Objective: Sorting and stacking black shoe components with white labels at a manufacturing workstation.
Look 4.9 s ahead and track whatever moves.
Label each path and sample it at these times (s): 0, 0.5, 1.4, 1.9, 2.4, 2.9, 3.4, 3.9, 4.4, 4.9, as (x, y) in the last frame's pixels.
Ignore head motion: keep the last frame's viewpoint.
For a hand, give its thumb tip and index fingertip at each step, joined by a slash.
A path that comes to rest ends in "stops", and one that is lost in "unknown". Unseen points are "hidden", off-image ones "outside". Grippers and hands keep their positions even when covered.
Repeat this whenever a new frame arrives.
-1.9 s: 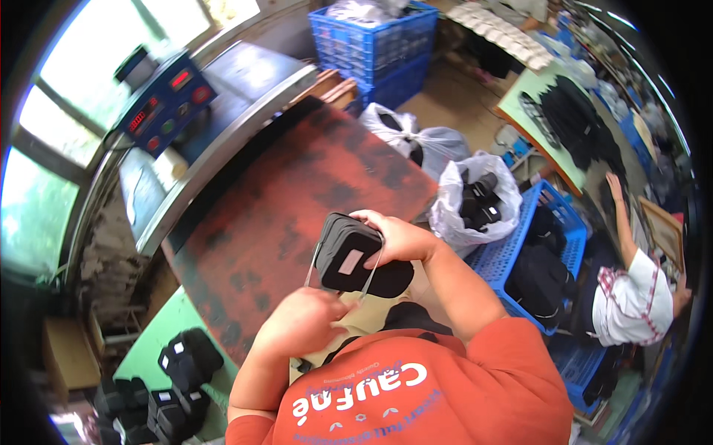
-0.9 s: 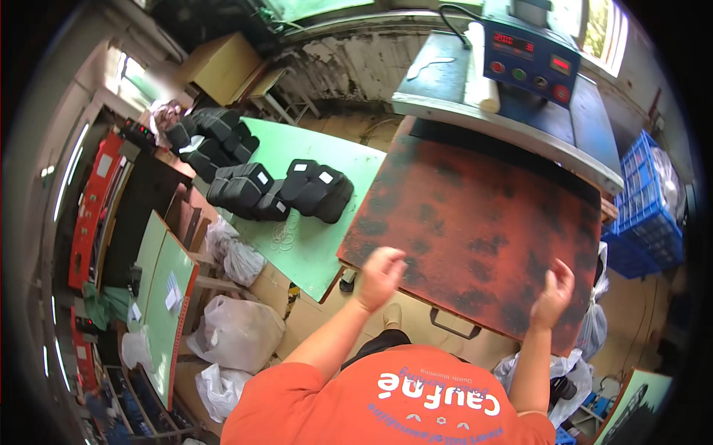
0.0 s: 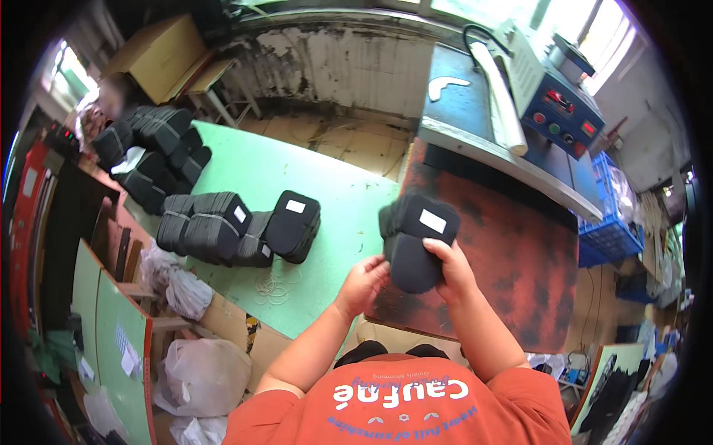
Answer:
stack of black shoe pieces: (421, 243) (473, 274) (588, 307) (582, 296) (581, 296) (581, 297) (580, 311) (583, 315) (577, 320) (576, 329)
black labeled shoe piece: hidden hidden (565, 245) (586, 233) (586, 233) (586, 233) (586, 233) hidden hidden hidden
black labeled shoe piece: hidden hidden hidden (575, 276) (578, 243) (578, 243) (578, 243) hidden hidden hidden
black labeled shoe piece: hidden hidden hidden hidden (580, 280) (580, 257) (580, 257) (580, 257) hidden hidden
black labeled shoe piece: hidden hidden hidden hidden hidden (559, 298) (549, 275) (557, 266) (557, 266) hidden
left hand: (384, 263)/(393, 257) (454, 281)/(436, 241) (546, 230)/(542, 230) (556, 257)/(554, 249) (558, 263)/(556, 255) (558, 281)/(558, 274) (545, 255)/(543, 253) (547, 273)/(548, 262) (554, 307)/(553, 304) (539, 290)/(538, 287)
right hand: (424, 242)/(425, 224) (463, 275)/(467, 258) (576, 314)/(569, 297) (570, 295)/(563, 287) (569, 298)/(564, 288) (570, 299)/(564, 288) (573, 317)/(565, 307) (580, 322)/(571, 308) (572, 322)/(560, 309) (568, 331)/(565, 321)

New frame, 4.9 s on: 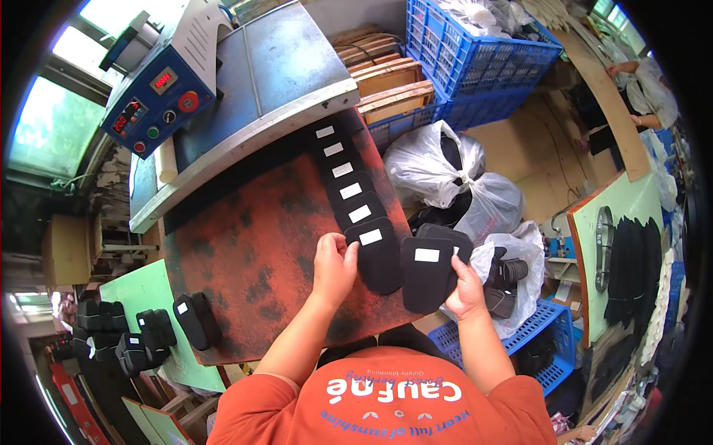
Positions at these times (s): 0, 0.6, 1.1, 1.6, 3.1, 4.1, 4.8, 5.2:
stack of black shoe pieces: (435, 268) (413, 283) (452, 269) (375, 244) hidden hidden hidden hidden
stack of black shoe pieces: (197, 320) (197, 320) (197, 320) (197, 320) (197, 320) (262, 291) (378, 277) (364, 281)
black labeled shoe piece: (377, 256) (372, 242) (372, 242) hidden hidden hidden hidden hidden
black labeled shoe piece: hidden hidden hidden hidden hidden hidden (307, 235) (290, 223)
left hand: (348, 244)/(342, 242) (390, 276)/(385, 265) (365, 292)/(361, 292) (342, 258)/(335, 254) (281, 199)/(272, 196) (259, 293)/(233, 277) (286, 218)/(283, 219) (304, 254)/(302, 241)
right hand: (451, 258)/(443, 244) (446, 261)/(422, 256) (476, 255)/(457, 245) (397, 225)/(377, 216) (325, 236)/(327, 221) (274, 294)/(275, 266) (412, 275)/(382, 246) (374, 271)/(373, 247)

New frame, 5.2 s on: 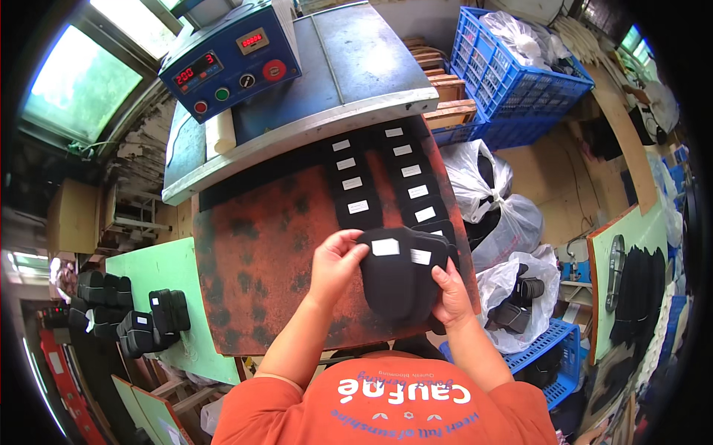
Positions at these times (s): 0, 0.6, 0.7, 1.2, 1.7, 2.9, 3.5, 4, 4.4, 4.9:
stack of black shoe pieces: (423, 278) (404, 290) (401, 294) (428, 309) (434, 315) (310, 301) (310, 301) (316, 307) (319, 316) (455, 316)
black labeled shoe piece: (388, 273) (360, 241) (360, 241) (360, 241) hidden hidden hidden hidden hidden hidden
black labeled shoe piece: hidden (395, 295) (394, 300) (376, 267) (374, 266) (373, 270) (373, 272) (367, 278) stops
left hand: (362, 247)/(361, 235) (372, 278)/(370, 260) (372, 277)/(373, 269) (353, 249)/(348, 241) (373, 289)/(375, 282) (365, 284)/(372, 264) (369, 285)/(375, 264) (291, 302)/(287, 291) (300, 312)/(300, 300) (359, 278)/(360, 277)
right hand: (433, 269)/(429, 248) (423, 289)/(421, 261) (420, 295)/(421, 267) (449, 309)/(447, 280) (454, 311)/(452, 285) (381, 249)/(385, 250) (387, 243)/(394, 245) (325, 305)/(345, 272) (324, 320)/(327, 294) (482, 322)/(458, 301)

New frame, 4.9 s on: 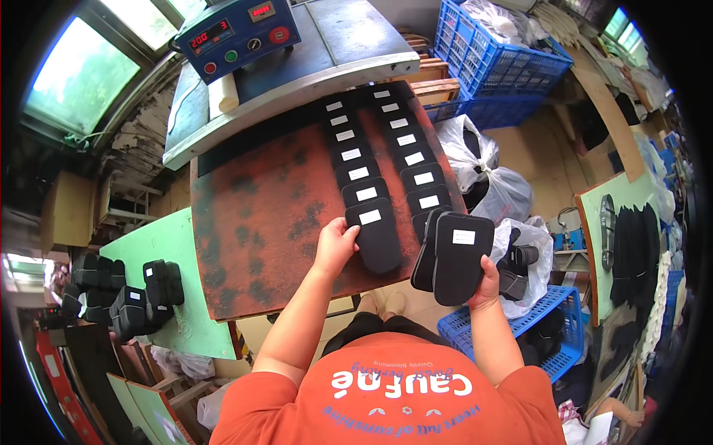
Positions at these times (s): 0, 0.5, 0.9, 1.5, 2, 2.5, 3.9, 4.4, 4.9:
stack of black shoe pieces: (455, 256) (438, 273) (446, 265) (368, 212) (346, 188) (356, 190) (338, 224) (362, 231) (352, 233)
black labeled shoe piece: hidden (403, 274) (383, 254) hidden hidden hidden hidden hidden hidden
black labeled shoe piece: hidden hidden hidden (292, 142) (287, 128) (287, 128) hidden hidden hidden
black labeled shoe piece: hidden hidden hidden hidden (295, 153) (287, 140) (287, 140) hidden hidden
black labeled shoe piece: hidden hidden hidden hidden hidden (306, 172) (280, 149) stops
black labeled shoe piece: hidden hidden hidden hidden hidden hidden hidden (321, 209) (293, 170)
left hand: (356, 228)/(357, 228) (378, 253)/(376, 248) (360, 243)/(353, 236) (281, 143)/(282, 147) (287, 154)/(286, 159) (301, 172)/(300, 173) (315, 200)/(314, 192) (304, 197)/(303, 198) (313, 200)/(312, 195)
right hand: (482, 259)/(456, 243) (448, 272)/(429, 254) (468, 265)/(449, 250) (399, 203)/(373, 196) (376, 175)/(354, 171) (372, 180)/(356, 174) (363, 218)/(339, 202) (376, 229)/(357, 199) (368, 225)/(351, 215)

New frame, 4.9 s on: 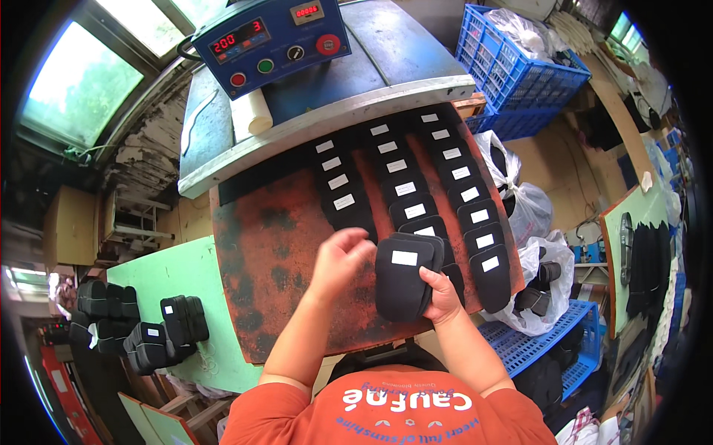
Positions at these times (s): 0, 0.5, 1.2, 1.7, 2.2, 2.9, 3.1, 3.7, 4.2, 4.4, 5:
stack of black shoe pieces: (405, 276) (406, 277) (422, 292) (412, 309) (425, 306) hidden hidden hidden hidden hidden hidden
stack of black shoe pieces: (184, 319) (184, 319) (184, 319) (184, 319) (184, 319) (184, 319) (183, 317) (209, 301) (304, 277) (347, 265) (339, 248)
black labeled shoe piece: hidden hidden hidden hidden (374, 285) (375, 270) hidden hidden hidden hidden hidden
black labeled shoe piece: hidden hidden hidden hidden hidden hidden hidden hidden (297, 280) (282, 203) (275, 175)
left hand: (358, 239)/(354, 231) (353, 248)/(346, 240) (357, 267)/(350, 264) (387, 292)/(384, 293) (358, 281)/(349, 279) (250, 294)/(228, 291) (196, 319)/(167, 312) (227, 330)/(190, 303) (272, 271)/(267, 268) (265, 205)/(268, 205) (280, 205)/(281, 204)
right hand: (423, 268)/(402, 255) (416, 269)/(394, 260) (442, 280)/(405, 278) (438, 303)/(397, 291) (427, 307)/(416, 290) (427, 306)/(427, 285) (377, 305)/(374, 291) (222, 335)/(222, 282) (327, 277)/(321, 251) (367, 266)/(349, 247) (351, 242)/(352, 224)

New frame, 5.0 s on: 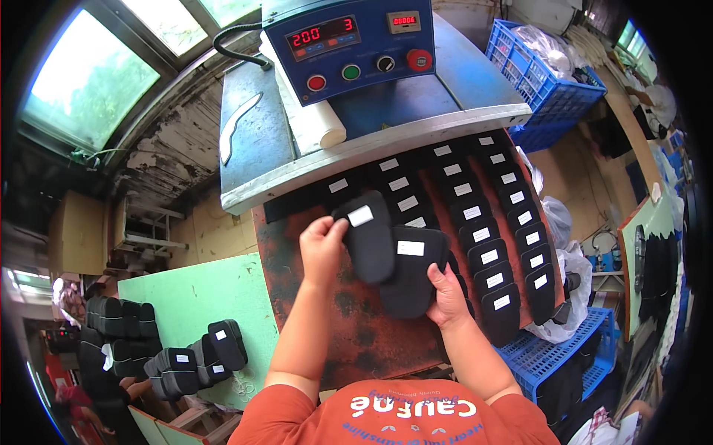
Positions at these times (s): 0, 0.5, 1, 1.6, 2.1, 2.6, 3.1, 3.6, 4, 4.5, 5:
stack of black shoe pieces: (414, 271) (422, 274) (433, 286) (447, 293) (453, 296) (451, 306) (421, 286) (369, 273) (368, 258) (372, 260) (371, 270)
black labeled shoe piece: (368, 236) (351, 214) (351, 214) hidden hidden hidden hidden hidden hidden hidden hidden
black labeled shoe piece: hidden (383, 262) (361, 236) (361, 236) hidden hidden hidden hidden hidden hidden hidden
black labeled shoe piece: hidden hidden (395, 282) (370, 256) (370, 256) hidden hidden hidden hidden hidden hidden
black labeled shoe piece: hidden hidden hidden (389, 297) (380, 279) (380, 279) hidden hidden hidden hidden hidden
black labeled shoe piece: hidden hidden hidden hidden (400, 320) (390, 303) hidden hidden hidden hidden hidden
black labeled shoe piece: hidden hidden hidden hidden hidden hidden (385, 301) (293, 220) (286, 210) stops
black labeled shoe piece: hidden hidden hidden hidden hidden hidden hidden hidden hidden (314, 262) (305, 249)
left hand: (346, 225)/(345, 224) (358, 245)/(356, 239) (365, 263)/(363, 258) (365, 283)/(363, 277) (378, 305)/(374, 295) (381, 335)/(378, 325) (362, 304)/(358, 306) (291, 231)/(283, 228) (279, 223)/(275, 221) (288, 247)/(282, 242) (294, 264)/(289, 259)
right hand: (429, 267)/(423, 247) (437, 267)/(423, 251) (448, 277)/(429, 259) (480, 277)/(449, 268) (483, 281)/(457, 273) (480, 288)/(455, 280) (432, 276)/(420, 263) (394, 256)/(377, 247) (401, 241)/(375, 235) (402, 241)/(377, 236) (400, 250)/(376, 246)

